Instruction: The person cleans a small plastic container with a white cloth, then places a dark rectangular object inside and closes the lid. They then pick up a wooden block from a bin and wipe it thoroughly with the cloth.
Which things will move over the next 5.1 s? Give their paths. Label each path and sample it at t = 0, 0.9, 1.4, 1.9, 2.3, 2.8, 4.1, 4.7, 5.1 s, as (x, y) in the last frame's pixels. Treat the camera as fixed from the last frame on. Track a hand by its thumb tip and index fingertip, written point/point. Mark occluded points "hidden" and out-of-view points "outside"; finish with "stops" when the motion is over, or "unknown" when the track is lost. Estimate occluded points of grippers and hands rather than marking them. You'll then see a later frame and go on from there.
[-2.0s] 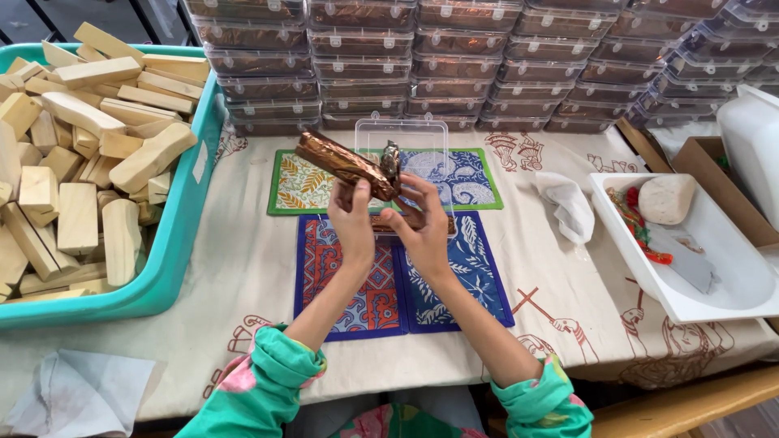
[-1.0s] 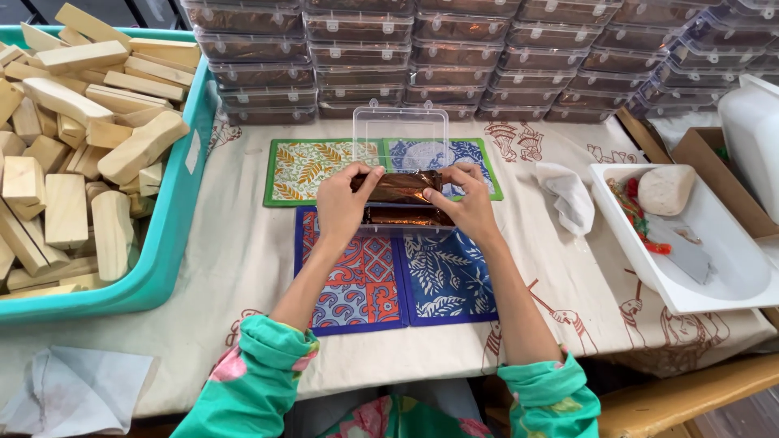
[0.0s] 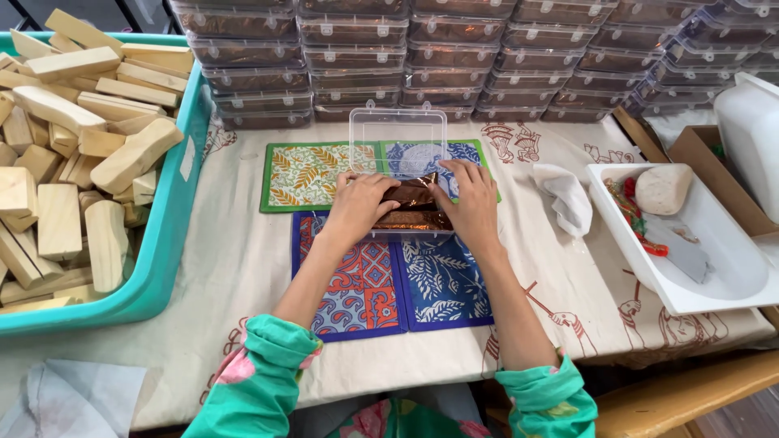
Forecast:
clear plastic hinged container: (402, 197) (402, 197) (402, 197) (402, 197) (399, 202) (400, 206) (404, 222) (397, 210) (395, 208)
left hand: (398, 204)/(396, 184) (395, 204)/(393, 186) (399, 199)/(396, 186) (391, 194)/(379, 185) (348, 160)/(332, 149) (346, 154)/(355, 165) (393, 255)/(384, 191) (393, 248)/(386, 192) (393, 247)/(386, 191)
right hand: (430, 188)/(439, 167) (440, 197)/(429, 183) (431, 192)/(431, 188) (434, 189)/(442, 190) (448, 173)/(458, 156) (468, 162)/(443, 165) (427, 256)/(417, 184) stops

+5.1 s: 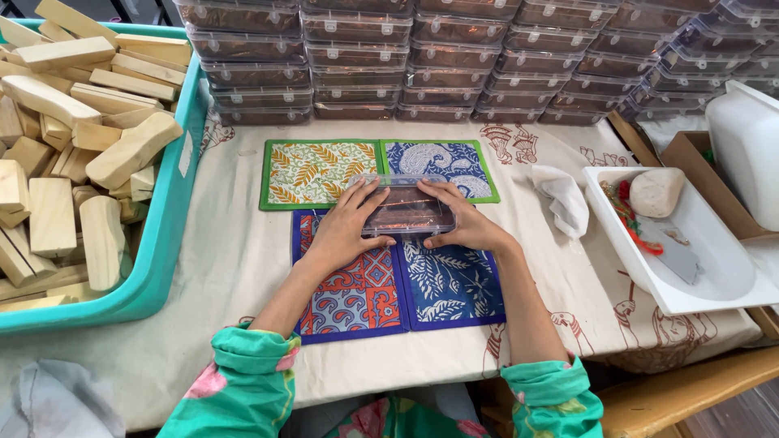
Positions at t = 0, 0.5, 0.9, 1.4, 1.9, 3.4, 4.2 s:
copper foil-wrapped block: (405, 198) (407, 198) (403, 194) (400, 193) (380, 196) (390, 195) hidden
white cloth: (561, 198) (561, 198) (561, 198) (558, 186) (401, 189) (431, 172) (411, 186)
left hand: (393, 246)/(386, 189) (396, 245)/(385, 186) (395, 232)/(366, 165) (364, 190)/(342, 166) (365, 193)/(338, 163) (382, 211)/(345, 178) (402, 231)/(367, 194)
right hand: (426, 250)/(418, 184) (429, 249)/(418, 184) (525, 177)/(544, 159) (556, 202)/(557, 177) (421, 204)/(414, 187) (435, 172)/(437, 169) (409, 171)/(416, 170)

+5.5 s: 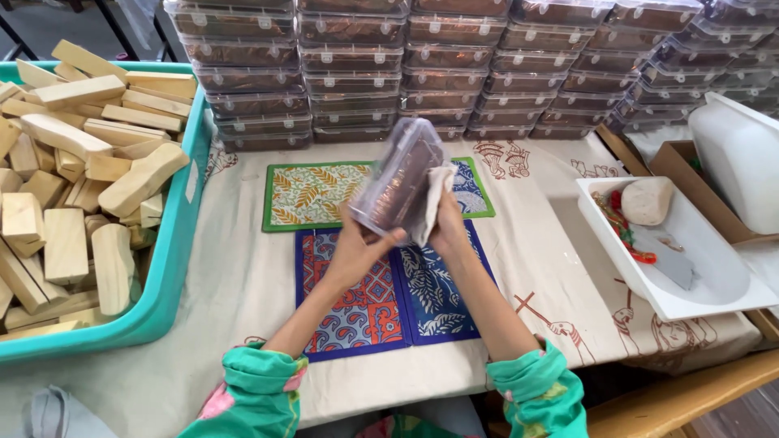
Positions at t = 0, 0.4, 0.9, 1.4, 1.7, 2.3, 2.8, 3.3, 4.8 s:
clear plastic hinged container: (397, 179) (391, 214) (335, 189) (374, 206) (379, 210) (383, 222) (449, 143) outside outside
white cloth: (435, 201) (427, 190) (405, 193) (611, 177) (646, 240) (642, 255) stops
left hand: (400, 231)/(365, 199) (377, 211)/(356, 192) (314, 194)/(319, 191) (348, 202)/(351, 201) (352, 204)/(352, 198) (352, 209)/(357, 202) (363, 217)/(359, 208) (384, 232)/(378, 214) (382, 228)/(383, 218)
right hand: (440, 182)/(428, 172) (424, 178)/(413, 176) (399, 188)/(407, 179) (564, 170)/(619, 182) (592, 189)/(632, 210) (411, 210)/(414, 187) (482, 147)/(497, 129) outside outside

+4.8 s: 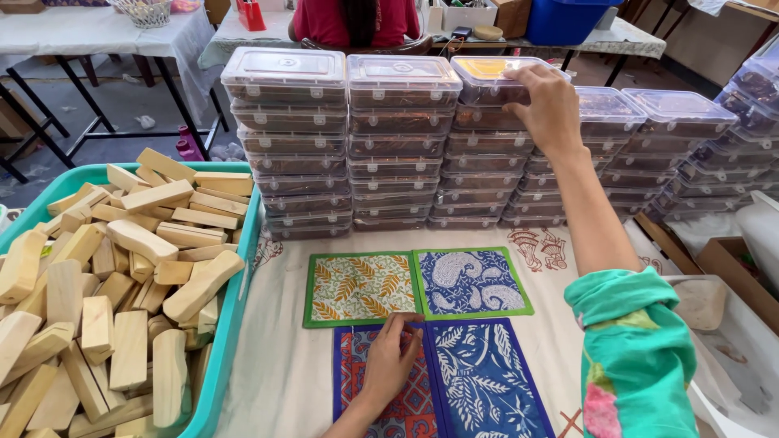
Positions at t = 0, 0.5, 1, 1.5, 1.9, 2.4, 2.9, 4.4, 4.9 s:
grooved wooden block: hidden hidden hidden hidden (196, 283) (196, 283) (196, 283) (361, 264) (425, 341)
left hand: (419, 331)/(420, 320) (419, 333)/(419, 321) (418, 331)/(417, 320) (414, 329)/(414, 318) (397, 329)/(390, 307) (394, 330)/(387, 310) (181, 257)/(177, 254) (350, 243)/(331, 209) (281, 236)/(271, 231)
right hand: (503, 109)/(507, 75) (503, 89)/(501, 77) (500, 92)/(499, 79) (435, 188)/(433, 171) (405, 300)/(407, 273) (395, 333)/(408, 293) (394, 332)/(407, 295) (431, 301)/(424, 290) (448, 296)/(442, 291)

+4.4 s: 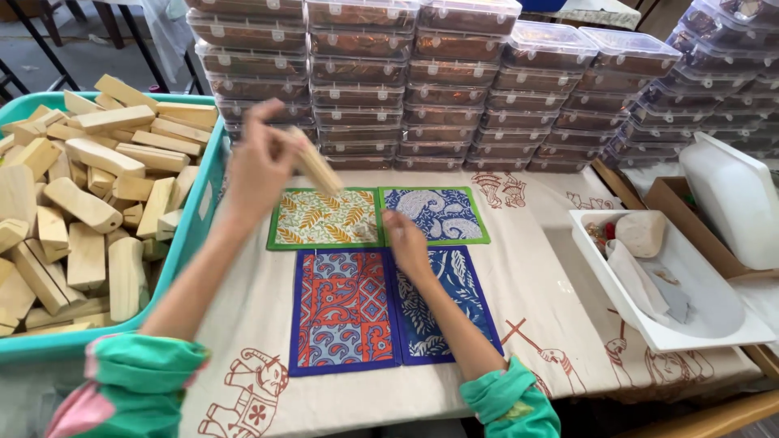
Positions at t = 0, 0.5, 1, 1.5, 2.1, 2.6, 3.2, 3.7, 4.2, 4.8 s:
white cloth: (637, 279) (637, 279) (637, 279) (637, 279) (637, 279) (637, 279) (638, 242) (419, 159) (427, 200) (370, 248)
grooved wooden block: (313, 162) (381, 252) (372, 245) (375, 248) (384, 259) stops
pale wooden block: hidden hidden hidden (162, 135) (376, 229) (373, 231) (373, 235) (365, 237) (355, 228) (362, 226)
left hand: (301, 140)/(284, 110) (243, 151)/(232, 146) (168, 156)/(171, 152) (161, 149)/(152, 147) (369, 214)/(357, 200) (367, 222)/(359, 213) (369, 227)/(362, 218) (359, 226)/(352, 215) (347, 218)/(342, 210) (354, 223)/(350, 218)
right hand: (387, 215)/(384, 212) (402, 209)/(399, 209) (363, 255)/(359, 230) (365, 256)/(360, 235) (403, 213)/(403, 201) (560, 179)/(549, 160) (641, 262)/(665, 250) (455, 155)/(451, 159) (466, 200)/(445, 184) (374, 221)/(363, 207)

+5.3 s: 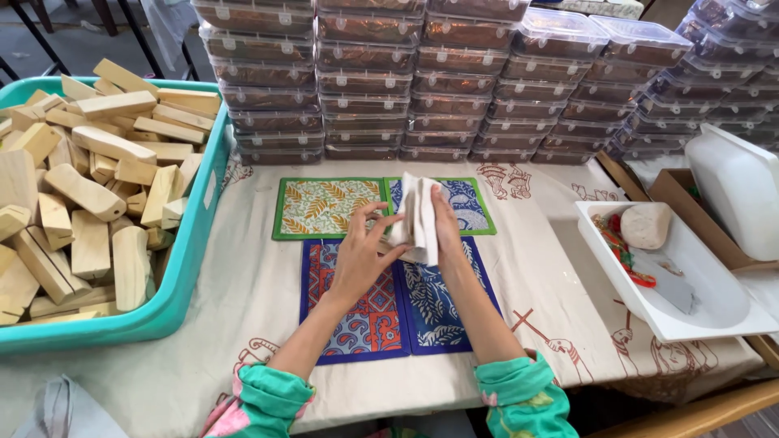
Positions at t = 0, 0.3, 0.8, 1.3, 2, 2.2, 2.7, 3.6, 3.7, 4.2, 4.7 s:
white cloth: (417, 219) (396, 232) (406, 233) (435, 211) (416, 214) (433, 204) (388, 238) (398, 218) (397, 221) (428, 208) (389, 229)
pale wooden block: (410, 209) (390, 189) (381, 200) (431, 243) (393, 203) (428, 232) (359, 196) (403, 210) (392, 191) (413, 225) (364, 199)
left hand: (408, 246)/(398, 219) (391, 236)/(361, 190) (379, 214)/(354, 180) (426, 262)/(423, 236) (380, 226)/(368, 183) (407, 251)/(408, 219) (388, 235)/(332, 177) (414, 246)/(360, 189) (404, 242)/(351, 186) (396, 236)/(396, 218) (385, 234)/(348, 185)
right hand: (436, 187)/(418, 188) (397, 201)/(392, 193) (404, 201)/(393, 199) (452, 187)/(441, 189) (420, 191)/(414, 189) (447, 184)/(441, 183) (383, 213)/(377, 204) (410, 200)/(411, 184) (401, 204)/(400, 186) (434, 193)/(428, 193) (387, 214)/(383, 205)

